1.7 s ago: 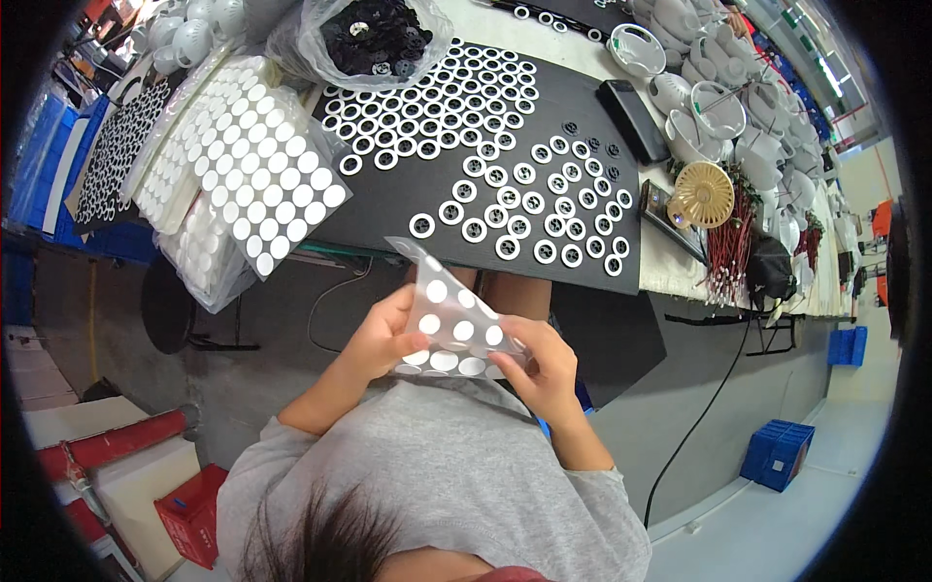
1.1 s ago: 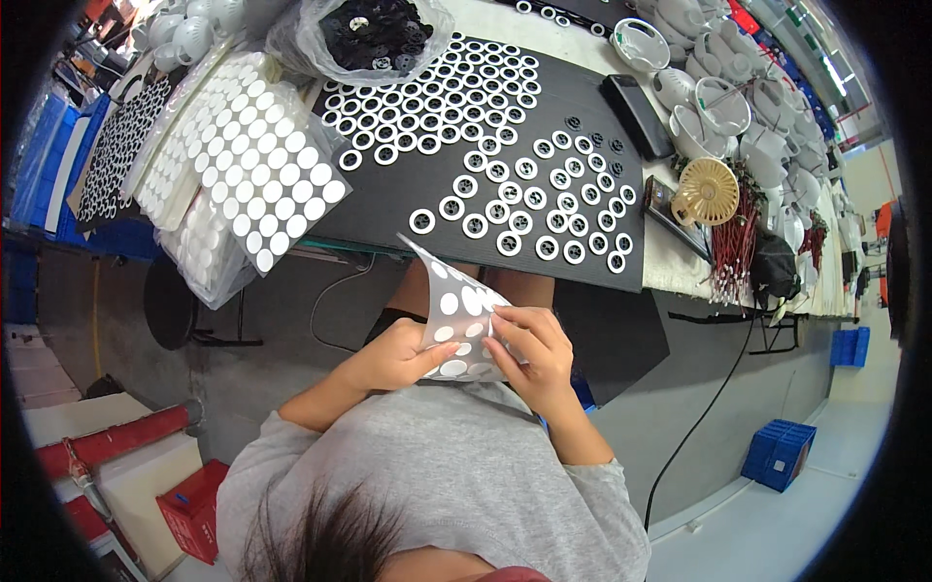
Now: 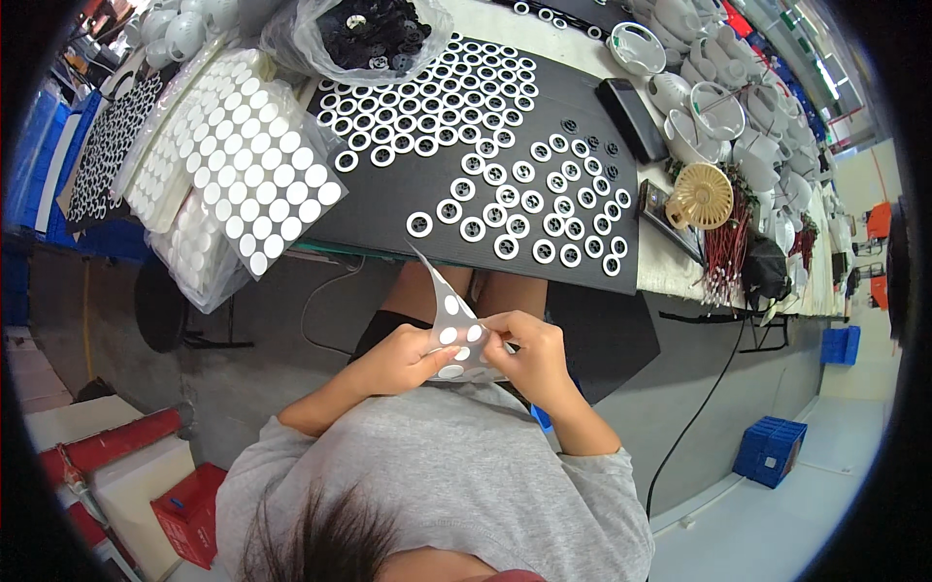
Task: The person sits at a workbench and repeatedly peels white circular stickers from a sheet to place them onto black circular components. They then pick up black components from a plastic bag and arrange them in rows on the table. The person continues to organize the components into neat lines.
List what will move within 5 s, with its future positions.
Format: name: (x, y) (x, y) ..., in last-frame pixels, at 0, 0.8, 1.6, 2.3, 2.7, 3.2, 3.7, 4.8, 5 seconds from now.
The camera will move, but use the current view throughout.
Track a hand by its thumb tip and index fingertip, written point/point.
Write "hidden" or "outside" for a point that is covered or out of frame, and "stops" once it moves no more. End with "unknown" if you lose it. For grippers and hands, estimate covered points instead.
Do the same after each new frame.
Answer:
translucent sheet of white round stickers: (460, 332) (476, 315) (473, 315) (472, 317) (476, 317) (453, 322) (485, 325) stops
white ring sticker: (488, 324) (616, 183) (618, 171) stops
white ring sticker: hidden hidden hidden hidden hidden (457, 300) (494, 281) (616, 149) (617, 149)
left hand: (456, 355)/(471, 338) (439, 333)/(455, 306) (438, 344)/(456, 292) (438, 345)/(455, 290) (440, 343)/(458, 290) (441, 342)/(461, 316) (446, 350)/(469, 309) (437, 355)/(452, 290) (438, 356)/(453, 289)
right hand: (487, 336)/(490, 329) (626, 183)/(622, 188) (627, 167)/(628, 169) (622, 171)/(623, 168) (621, 173)/(622, 170) (472, 323)/(471, 306) (516, 269)/(515, 262) (626, 145)/(628, 147) (626, 146)/(628, 148)

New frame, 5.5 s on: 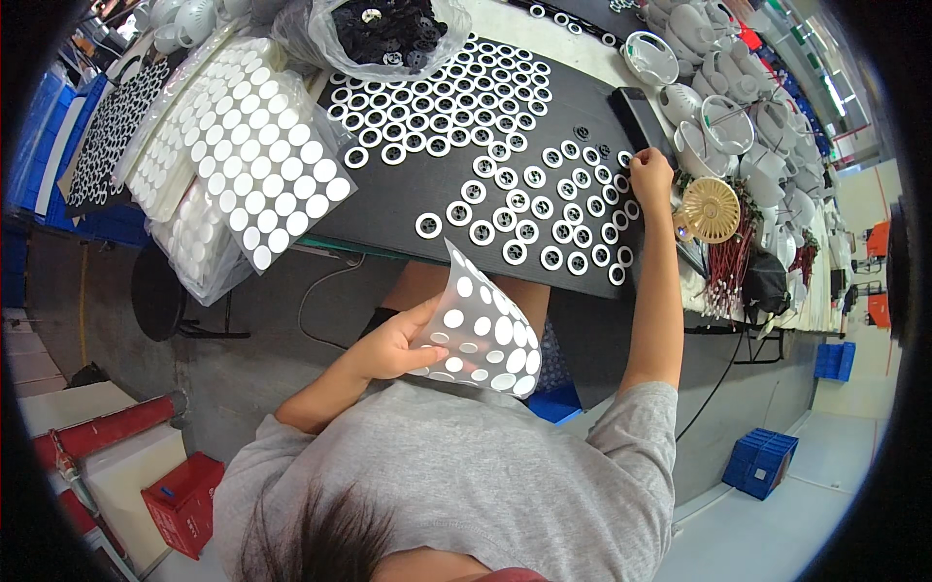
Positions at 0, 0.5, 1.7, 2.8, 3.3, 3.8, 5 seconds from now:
white ring sticker: hidden hidden (467, 309) (604, 149) stops
left hand: (443, 357)/(460, 294) (442, 362)/(464, 297) (452, 345)/(471, 338) (436, 341)/(458, 306) (439, 345)/(460, 311) (442, 346)/(466, 314) (442, 347)/(466, 320)
right hand: (636, 158)/(637, 158) (640, 159)/(640, 154) (480, 326)/(471, 307) (610, 140)/(613, 142) (614, 141)/(620, 143) (615, 142)/(615, 137) (620, 145)/(617, 139)

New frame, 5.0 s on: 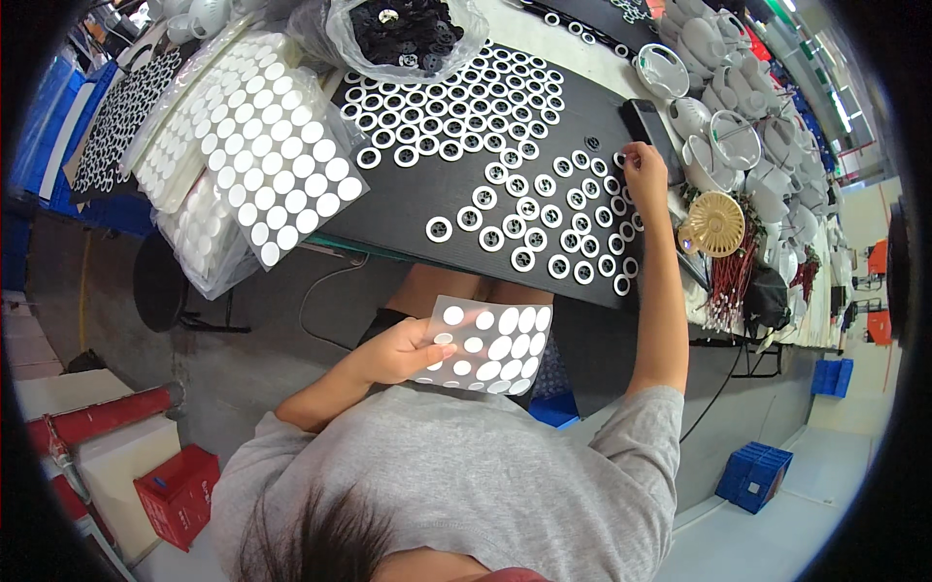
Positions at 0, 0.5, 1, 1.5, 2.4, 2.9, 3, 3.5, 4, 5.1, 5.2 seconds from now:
translucent sheet of white round stickers: (486, 343) (484, 344) (484, 345) (471, 318) (450, 289) (441, 294) (438, 295) (433, 296) (448, 281) (478, 335) (477, 335)
white ring sticker: hidden hidden hidden hidden (465, 301) (463, 302) (463, 303) (464, 297) (577, 196) (598, 143) (597, 142)
left hand: (447, 350)/(472, 325) (447, 350)/(472, 326) (446, 352)/(472, 323) (432, 327)/(454, 295) (412, 297)/(427, 271) (410, 298)/(425, 270) (409, 299)/(425, 270) (406, 302)/(424, 273) (400, 304)/(419, 276) (439, 340)/(462, 325) (438, 341)/(462, 326)
right hand: (629, 156)/(627, 150) (632, 156)/(629, 150) (632, 155)/(630, 151) (536, 269)/(536, 249) (464, 326)/(470, 299) (464, 324)/(474, 305) (465, 323)/(475, 307) (474, 317)/(478, 308) (587, 201)/(584, 195) (606, 141)/(608, 144) (606, 140)/(608, 144)

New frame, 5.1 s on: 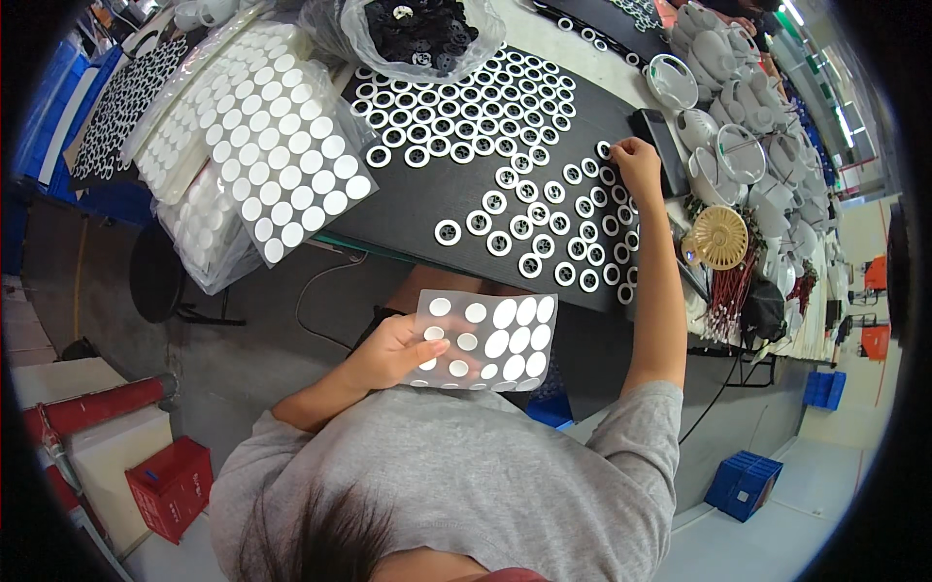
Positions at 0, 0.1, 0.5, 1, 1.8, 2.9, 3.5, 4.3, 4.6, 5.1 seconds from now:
translucent sheet of white round stickers: (482, 339) (482, 339) (484, 341) (487, 343) (253, 159) (241, 170) stops
left hand: (443, 344)/(467, 330) (443, 345)/(467, 331) (445, 349)/(465, 334) (450, 347)/(475, 330) (181, 101)/(193, 80) (491, 263)/(514, 207) (550, 288)/(572, 226) (590, 282)/(606, 236) (590, 280)/(604, 236) (571, 258)/(575, 198)
right hand: (613, 148)/(614, 151) (613, 148)/(614, 151) (612, 145)/(617, 150) (601, 139)/(608, 136) (638, 200)/(643, 177) (578, 231)/(628, 192) (579, 159)/(608, 129) (578, 123)/(594, 101) (578, 112)/(595, 95) (587, 203)/(607, 162)

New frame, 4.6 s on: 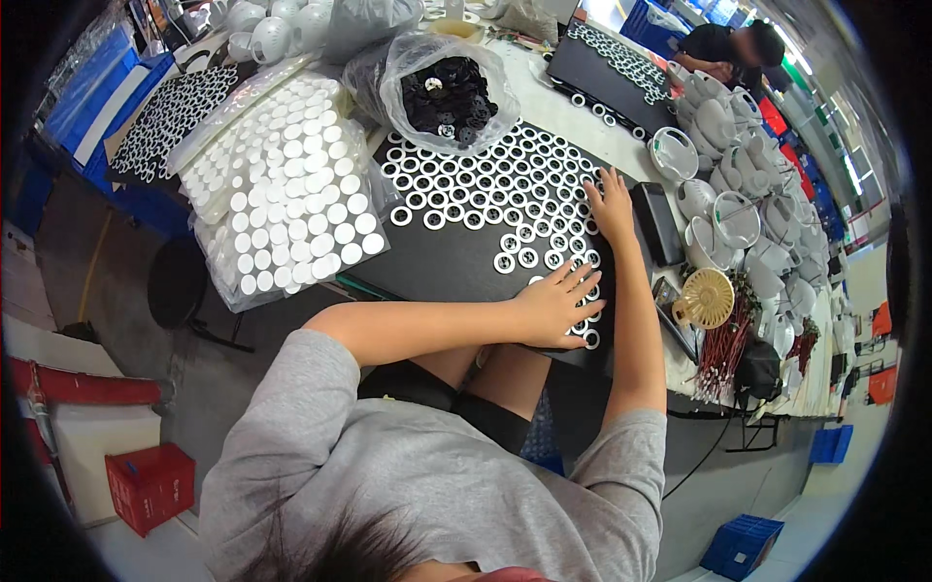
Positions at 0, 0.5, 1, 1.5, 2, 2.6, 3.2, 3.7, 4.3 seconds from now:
black rectangular power bank: (658, 223) (658, 223) (658, 223) (658, 223) (655, 216) (687, 140) (813, 374) (752, 357) (756, 357)
left hand: (584, 342)/(600, 302) (566, 320)/(573, 265) (535, 334)/(544, 277) (569, 334)/(582, 281) (571, 339)/(585, 285) (560, 334)/(579, 280) (553, 333)/(574, 281) (553, 336)/(572, 282) (563, 335)/(580, 283)
right hand: (586, 185)/(603, 169) (584, 270)/(605, 232) (564, 301)/(596, 263) (625, 229)/(642, 209) (639, 216)/(677, 195) (658, 163)/(728, 131) (826, 360)/(830, 385) (761, 355)/(780, 368) (722, 348)/(736, 335)

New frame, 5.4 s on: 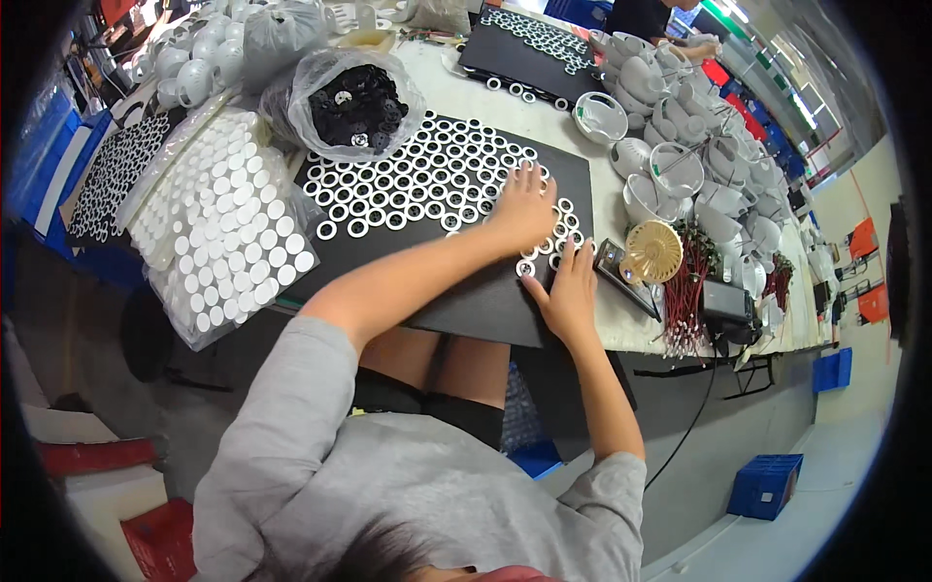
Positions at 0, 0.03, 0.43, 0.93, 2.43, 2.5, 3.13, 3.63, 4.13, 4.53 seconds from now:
left hand: (555, 219)/(548, 180) (547, 206)/(537, 168) (497, 147)/(479, 120) unknown
right hand: (527, 277)/(576, 241) (525, 273)/(575, 239) (520, 231)/(567, 210) (529, 196)/(565, 177) (518, 179)/(541, 153) (519, 178)/(544, 153) (537, 165)/(560, 170) (532, 166)/(553, 153) (474, 266)/(505, 206) (530, 218)/(559, 191)

